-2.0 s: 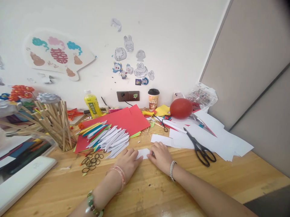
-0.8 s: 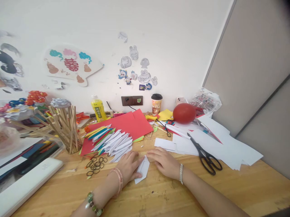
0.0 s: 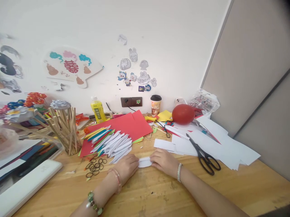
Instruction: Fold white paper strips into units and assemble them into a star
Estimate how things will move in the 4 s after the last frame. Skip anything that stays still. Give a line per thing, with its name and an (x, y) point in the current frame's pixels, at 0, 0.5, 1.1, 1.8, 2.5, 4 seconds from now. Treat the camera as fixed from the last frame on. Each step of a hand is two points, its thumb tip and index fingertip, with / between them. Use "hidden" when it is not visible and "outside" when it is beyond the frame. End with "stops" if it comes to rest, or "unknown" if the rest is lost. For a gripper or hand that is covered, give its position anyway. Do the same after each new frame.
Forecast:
left hand: (139, 164)/(140, 167) (139, 163)/(138, 167) (137, 162)/(137, 164) (137, 163)/(141, 164) (141, 161)/(139, 165) (132, 167)/(129, 176)
right hand: (151, 164)/(151, 164) (151, 162)/(152, 164) (151, 161)/(153, 161) (151, 161)/(148, 163) (151, 158)/(151, 161) (153, 156)/(153, 156)

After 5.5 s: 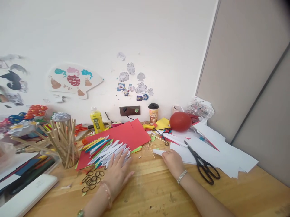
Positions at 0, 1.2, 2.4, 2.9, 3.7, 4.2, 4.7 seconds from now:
white paper strip: (161, 153) (146, 176) (146, 174) stops
left hand: (131, 169)/(132, 159) (139, 177)/(140, 181) (154, 203)/(150, 177) (155, 205)/(149, 177) stops
right hand: (165, 155)/(164, 160) (152, 178)/(150, 180) (150, 173)/(148, 173) (150, 173)/(148, 171) (149, 174)/(148, 171) (153, 169)/(155, 172) (151, 172)/(155, 172)

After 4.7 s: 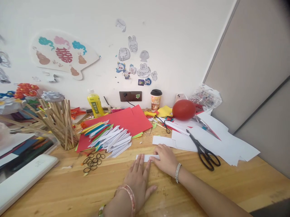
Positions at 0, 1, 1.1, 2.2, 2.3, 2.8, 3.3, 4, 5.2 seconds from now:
white paper strip: (148, 158) (147, 160) (147, 161) (147, 166) (147, 166) (148, 158) (146, 158) (144, 166) (145, 159)
left hand: (156, 185)/(151, 160) (140, 163)/(140, 159) (140, 161)/(140, 165) (150, 166)/(145, 177) (150, 167)/(144, 176) (145, 163)/(138, 166) (141, 159)/(145, 154) (138, 161)/(140, 166) (146, 172)/(144, 174)
right hand: (152, 156)/(156, 157) (153, 163)/(154, 157) (153, 162)/(152, 159) (150, 164)/(146, 159) (151, 163)/(147, 160) (155, 156)/(153, 153) (149, 160)/(147, 156) (148, 175)/(144, 166) (149, 168)/(150, 167)

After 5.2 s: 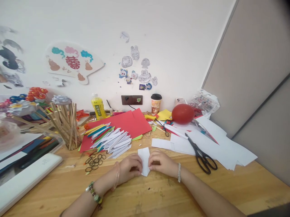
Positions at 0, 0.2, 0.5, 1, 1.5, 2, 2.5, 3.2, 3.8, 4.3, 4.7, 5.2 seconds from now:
left hand: (144, 173)/(143, 175) (144, 169)/(143, 173) (143, 167)/(143, 170) (142, 168)/(143, 172) (144, 168)/(143, 172) (144, 171)/(144, 174) (146, 170)/(144, 172) (145, 171)/(144, 171) stops
right hand: (148, 170)/(149, 169) (148, 169)/(149, 168) (147, 169)/(148, 168) (148, 171)/(149, 170) (147, 170)/(148, 169) (147, 172)/(148, 171) (146, 174)/(149, 170) (146, 177)/(149, 169) (145, 180)/(146, 167) (147, 181)/(146, 167) (148, 178)/(146, 167) (147, 173)/(145, 168)

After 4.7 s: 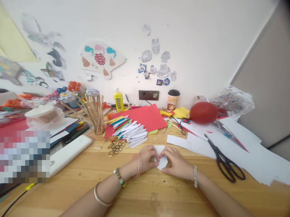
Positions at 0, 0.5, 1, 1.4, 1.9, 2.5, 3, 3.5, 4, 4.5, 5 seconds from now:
white paper strip: (161, 157) (161, 158) (161, 156) (161, 157) (160, 157) (167, 161) (157, 155) stops
left hand: (159, 164)/(159, 161) (160, 165)/(159, 162) (158, 164)/(158, 161) (159, 163)/(157, 161) (158, 161)/(157, 161) (159, 173)/(169, 176) (153, 158)/(157, 163) (154, 162)/(154, 164) (157, 161)/(155, 162) stops
right hand: (163, 170)/(161, 160) (161, 165)/(160, 160) (165, 163)/(160, 158) (166, 161)/(160, 159) (161, 165)/(162, 161) (171, 148)/(171, 145) (163, 162)/(162, 164) (163, 162)/(161, 164) (160, 161)/(162, 162) stops

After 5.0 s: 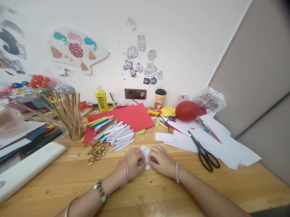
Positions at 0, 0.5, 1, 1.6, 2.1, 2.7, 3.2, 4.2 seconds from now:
left hand: (144, 162)/(144, 165) (144, 163)/(144, 163) (145, 161)/(145, 164) (145, 162)/(144, 162) (145, 162)/(144, 162) (147, 162)/(144, 162) (145, 163)/(144, 163) (147, 163)/(143, 159)
right hand: (148, 162)/(150, 162) (147, 166)/(151, 161) (148, 161)/(150, 162) (147, 165)/(151, 160) (149, 164)/(150, 158) (148, 162)/(150, 162) (148, 170)/(150, 158) (152, 159)/(150, 155)

